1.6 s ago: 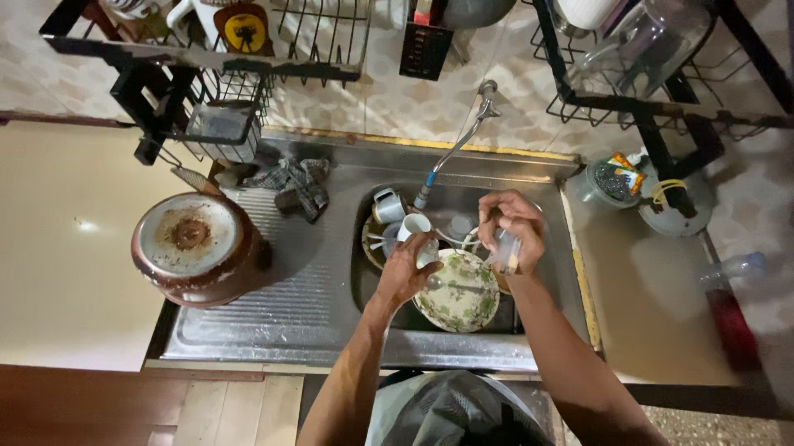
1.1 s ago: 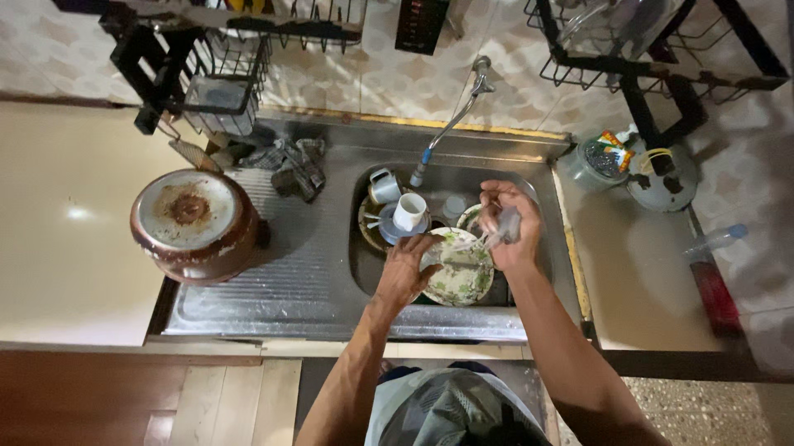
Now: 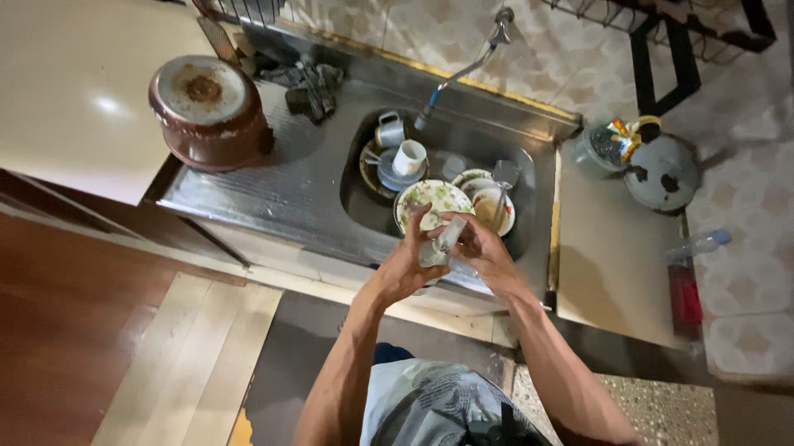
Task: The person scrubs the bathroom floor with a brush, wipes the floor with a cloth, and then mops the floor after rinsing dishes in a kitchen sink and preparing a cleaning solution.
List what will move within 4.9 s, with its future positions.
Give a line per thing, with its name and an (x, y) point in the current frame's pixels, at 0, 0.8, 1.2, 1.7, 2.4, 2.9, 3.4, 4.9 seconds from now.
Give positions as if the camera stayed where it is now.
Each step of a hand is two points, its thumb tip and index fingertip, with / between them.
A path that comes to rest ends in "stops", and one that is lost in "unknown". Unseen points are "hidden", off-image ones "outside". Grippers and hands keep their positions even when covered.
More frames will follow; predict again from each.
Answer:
clear spray bottle with white trigger: (439, 244) (364, 332) (267, 401) outside outside outside outside hidden
left hand: (448, 271)/(426, 202) (386, 336)/(326, 311) (303, 385)/(224, 382) outside outside outside outside unknown
right hand: (446, 254)/(441, 217) (379, 355)/(392, 286) (275, 440)/(260, 339) outside outside outside outside unknown

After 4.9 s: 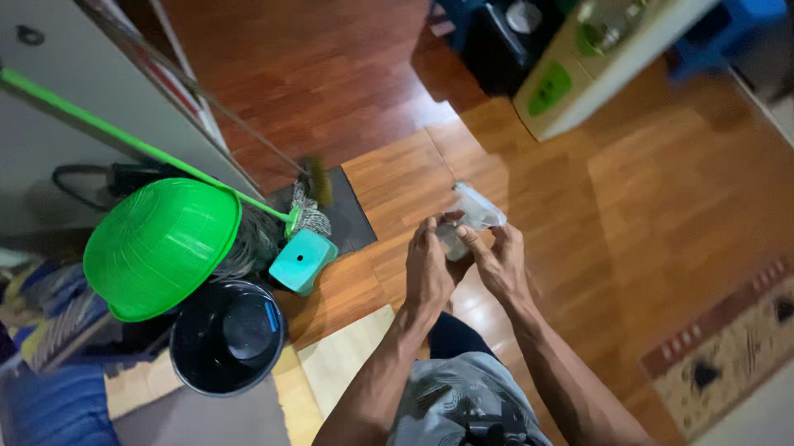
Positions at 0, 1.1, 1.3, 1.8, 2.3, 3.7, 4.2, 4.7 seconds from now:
clear spray bottle with white trigger: (464, 223) (338, 191) (294, 190) (217, 200) (197, 162) (314, 198) (391, 223) (436, 279)
green-handled string mop: (186, 167) (186, 167) (186, 167) (186, 167) (186, 167) (261, 157) (274, 149) (294, 229)
left hand: (477, 247)/(451, 213) (353, 183)/(334, 186) (310, 185)/(293, 186) (230, 191)/(216, 195) (214, 154)/(201, 161) (322, 186)/(310, 192) (400, 212)/(390, 224) (437, 261)/(435, 275)
right hand: (458, 229)/(464, 211) (370, 166)/(350, 159) (334, 161)/(321, 157) (267, 159)/(256, 159) (158, 130)/(143, 130) (259, 130)/(255, 130) (298, 97)/(290, 88) (337, 193)/(333, 178)

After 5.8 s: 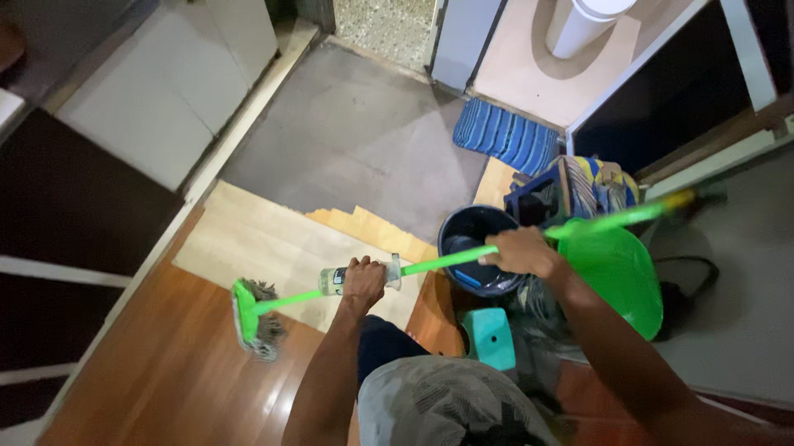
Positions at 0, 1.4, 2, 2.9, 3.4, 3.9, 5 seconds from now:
clear spray bottle with white trigger: (361, 276) (358, 19) outside outside outside outside outside
green-handled string mop: (440, 263) (406, 22) outside outside outside outside outside
left hand: (378, 278)/(378, 277) (370, 18)/(356, 11) outside outside outside outside outside
right hand: (482, 261)/(494, 253) (445, 79)/(448, 87) outside/(440, 6) outside outside outside outside

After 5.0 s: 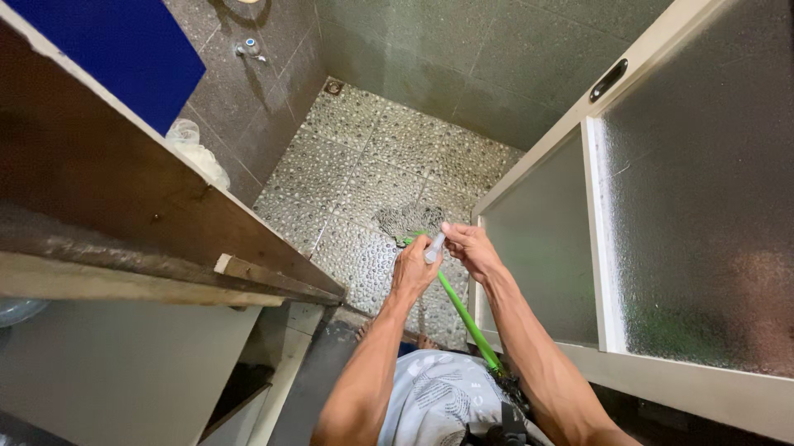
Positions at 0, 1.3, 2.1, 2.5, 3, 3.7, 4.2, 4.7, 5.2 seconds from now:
clear spray bottle with white trigger: (432, 251) (402, 241) (381, 234) (408, 236) (434, 240) (365, 258) (434, 250) (385, 249) (372, 250)
green-handled string mop: (454, 297) (454, 297) (465, 293) (474, 273) (480, 263) (475, 257) stops
left hand: (439, 252)/(429, 246) (416, 236)/(405, 240) (384, 228)/(376, 233) (415, 230)/(404, 232) (440, 243)/(426, 240) (369, 249)/(355, 259) (438, 254)/(426, 249) (395, 241)/(384, 254) (374, 244)/(368, 252)
right hand: (445, 225)/(446, 240) (451, 237)/(446, 240) (466, 303)/(466, 307) (485, 306)/(487, 289) (509, 306)/(508, 291) (505, 299)/(504, 285) stops

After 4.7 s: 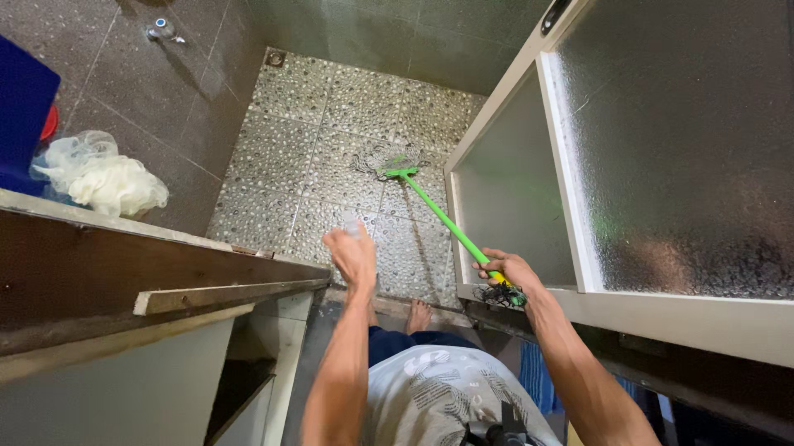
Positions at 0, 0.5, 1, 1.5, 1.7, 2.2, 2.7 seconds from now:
clear spray bottle with white trigger: (352, 232) (339, 235) (397, 213) (397, 208) (396, 196) (394, 178) (394, 144)
green-handled string mop: (449, 224) (447, 222) (456, 192) (452, 232) (448, 224) (439, 146) (439, 101)
left hand: (361, 222)/(352, 237) (340, 229)/(335, 238) (404, 217)/(390, 214) (404, 202)/(393, 203) (404, 192)/(394, 198) (405, 170)/(393, 170) (406, 141)/(394, 140)
right hand: (486, 265)/(485, 248) (482, 262)/(483, 245) (500, 253)/(500, 232) (476, 312)/(478, 281) (487, 310)/(488, 291) (464, 209)/(462, 200) (470, 152)/(468, 144)

